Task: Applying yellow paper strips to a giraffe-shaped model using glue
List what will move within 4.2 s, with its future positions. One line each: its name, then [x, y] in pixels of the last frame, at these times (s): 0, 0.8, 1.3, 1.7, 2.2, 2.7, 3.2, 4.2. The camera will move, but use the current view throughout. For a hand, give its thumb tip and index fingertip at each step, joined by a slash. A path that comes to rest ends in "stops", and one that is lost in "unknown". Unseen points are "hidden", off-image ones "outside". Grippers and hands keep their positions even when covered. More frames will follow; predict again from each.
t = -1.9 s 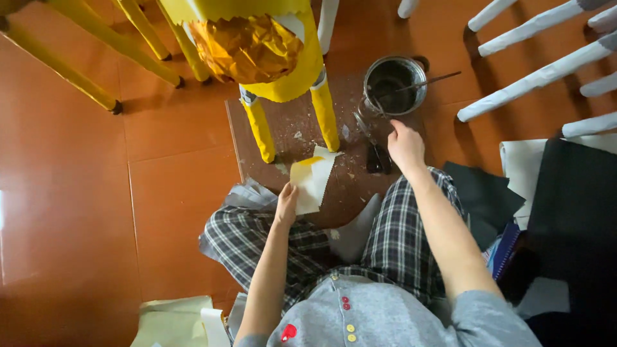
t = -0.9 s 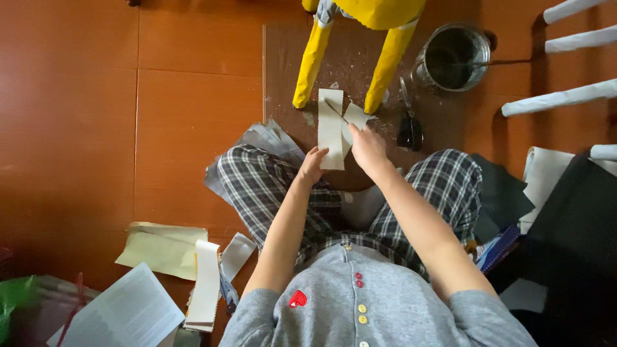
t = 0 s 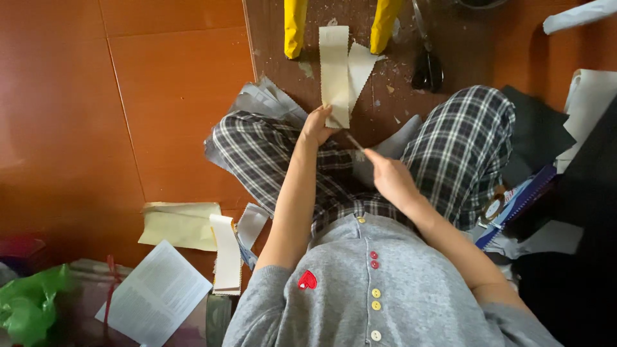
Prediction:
yellow paper strip with pale backing: [335, 77] [333, 99] [336, 103] [341, 111] [345, 110] [345, 105] [345, 104] [340, 100]
thin glue brush: [353, 141] [351, 91] [345, 84] [342, 96] [353, 81] [363, 80] [366, 65] outside
left hand: [333, 104]/[334, 102] [334, 122]/[336, 120] [344, 121]/[344, 114] [350, 128]/[355, 125] [355, 127]/[358, 120] [353, 124]/[358, 118] [352, 125]/[356, 120] [343, 123]/[349, 117]
right hand: [377, 165]/[365, 153] [373, 123]/[364, 108] [366, 108]/[357, 94] [365, 120]/[358, 105] [374, 104]/[369, 92] [385, 101]/[382, 92] [394, 103]/[396, 95] [483, 58]/[500, 37]

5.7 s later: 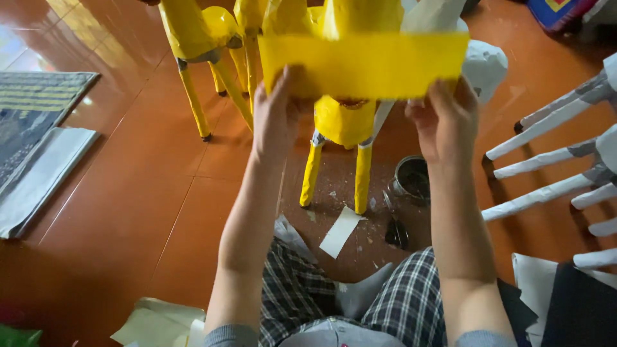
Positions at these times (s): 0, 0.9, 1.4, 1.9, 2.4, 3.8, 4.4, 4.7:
yellow paper strip with pale backing: [364, 65] [389, 62] [385, 63] [386, 60] hidden hidden hidden hidden
left hand: [292, 71]/[303, 70] [313, 59]/[305, 46] [323, 62]/[321, 46] [336, 68]/[326, 56] [304, 39]/[305, 35] [319, 40]/[338, 54] [331, 175]/[328, 172] [372, 146]/[361, 138]
right hand: [433, 82]/[435, 79] [379, 77]/[372, 71] [372, 82]/[369, 82] [362, 79]/[351, 72] [387, 74]/[401, 49] [382, 71]/[361, 39] [404, 243]/[393, 238] [422, 239]/[409, 231]

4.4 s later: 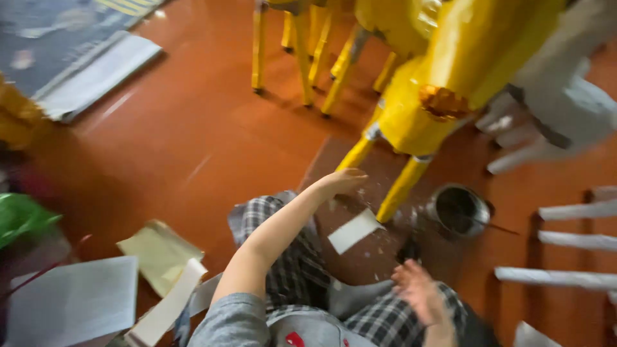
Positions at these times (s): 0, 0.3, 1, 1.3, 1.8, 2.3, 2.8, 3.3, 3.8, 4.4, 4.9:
yellow paper giraffe model: [429, 101] [434, 114] [345, 101] [308, 116] [303, 118] [301, 114] [299, 116] [301, 125] [311, 116] [310, 118] [295, 114]
left hand: [371, 177]/[368, 172] [426, 164]/[417, 150] [291, 127]/[292, 119] [252, 146]/[267, 135] [261, 162]/[260, 146] [257, 157]/[256, 149] [254, 166]/[255, 159] [251, 167]/[251, 159] [264, 142]/[261, 133] [260, 143]/[258, 136] [245, 155]/[235, 142]
right hand: [418, 272]/[409, 262] [438, 276]/[427, 261] [430, 274]/[422, 263] [422, 269]/[417, 261] [337, 222]/[356, 207] [327, 181]/[332, 186] [347, 175]/[354, 181] [338, 169]/[343, 168] [330, 200]/[340, 193] [322, 194]/[334, 196] [312, 181]/[321, 182]

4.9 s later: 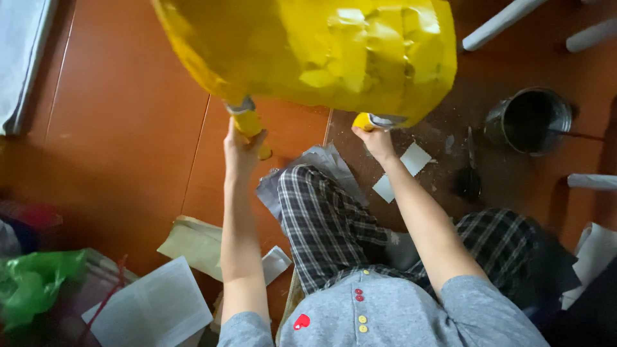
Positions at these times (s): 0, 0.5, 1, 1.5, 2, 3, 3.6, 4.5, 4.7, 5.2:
yellow paper giraffe model: [318, 53] [242, 76] [242, 71] [228, 64] [219, 65] [251, 85] stops
stack of white-backed paper strips: hidden [221, 312] [221, 312] [221, 312] [221, 312] [221, 312] [221, 312] [221, 312] [231, 332] [228, 324]
left hand: [266, 133]/[248, 119] [216, 163]/[195, 156] [221, 160]/[189, 150] [220, 158]/[187, 146] [226, 166]/[198, 156] [221, 152]/[222, 164] [157, 208]/[160, 205] [240, 247]/[236, 243] [256, 252]/[241, 246] [243, 264]/[229, 264]
right hand: [349, 127]/[359, 125] [293, 127]/[306, 123] [300, 128]/[309, 112] [297, 120]/[309, 118] [298, 124]/[305, 108] [336, 165]/[349, 134] [377, 217]/[378, 217] [371, 216]/[368, 207] [369, 217]/[367, 205] [388, 230]/[377, 208]

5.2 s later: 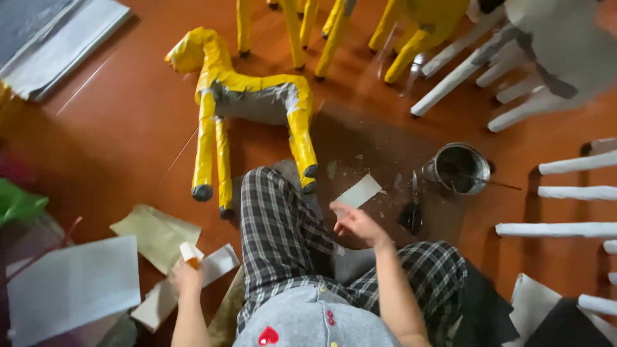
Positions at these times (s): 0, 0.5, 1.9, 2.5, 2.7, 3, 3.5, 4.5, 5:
printed white paper sheet: [72, 289] [72, 289] [72, 289] [72, 289] [72, 289] [72, 289] [54, 287] [30, 271] [42, 305]
stack of white-backed paper strips: [167, 292] [183, 269] [163, 272] [168, 275] [174, 279] [180, 272] stops
left hand: [199, 261]/[184, 259] [200, 264]/[181, 259] [156, 278]/[157, 277] [186, 261]/[180, 254] [174, 265]/[170, 261] [142, 263]/[153, 266] [103, 265]/[105, 265] [46, 279]/[50, 278] [68, 343]/outside
right hand: [339, 218]/[333, 203] [384, 227]/[371, 193] [338, 240]/[339, 229] [338, 240]/[340, 229] [339, 239]/[341, 228] [337, 239]/[340, 228] [340, 235]/[342, 225] stops

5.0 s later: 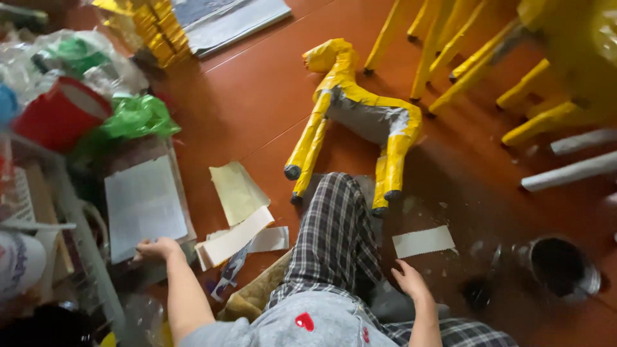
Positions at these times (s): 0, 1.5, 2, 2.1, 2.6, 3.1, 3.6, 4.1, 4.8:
printed white paper sheet: [145, 207] hidden hidden hidden hidden hidden hidden [166, 185] [166, 185]
left hand: [149, 244]/[144, 245] [403, 264]/[395, 248] [403, 264]/[415, 289] [402, 263]/[411, 287] [359, 184]/[378, 193] [384, 169]/[396, 180] [398, 175]/[391, 171] [346, 173]/[349, 171] [197, 215]/[193, 214]
right hand: [392, 268]/[396, 260] [388, 283]/[404, 275] [440, 271]/[429, 277] [443, 272]/[435, 278] [432, 265]/[426, 284] [408, 262]/[404, 267] [406, 263]/[406, 275] [419, 271]/[419, 269] [486, 319]/[483, 336]

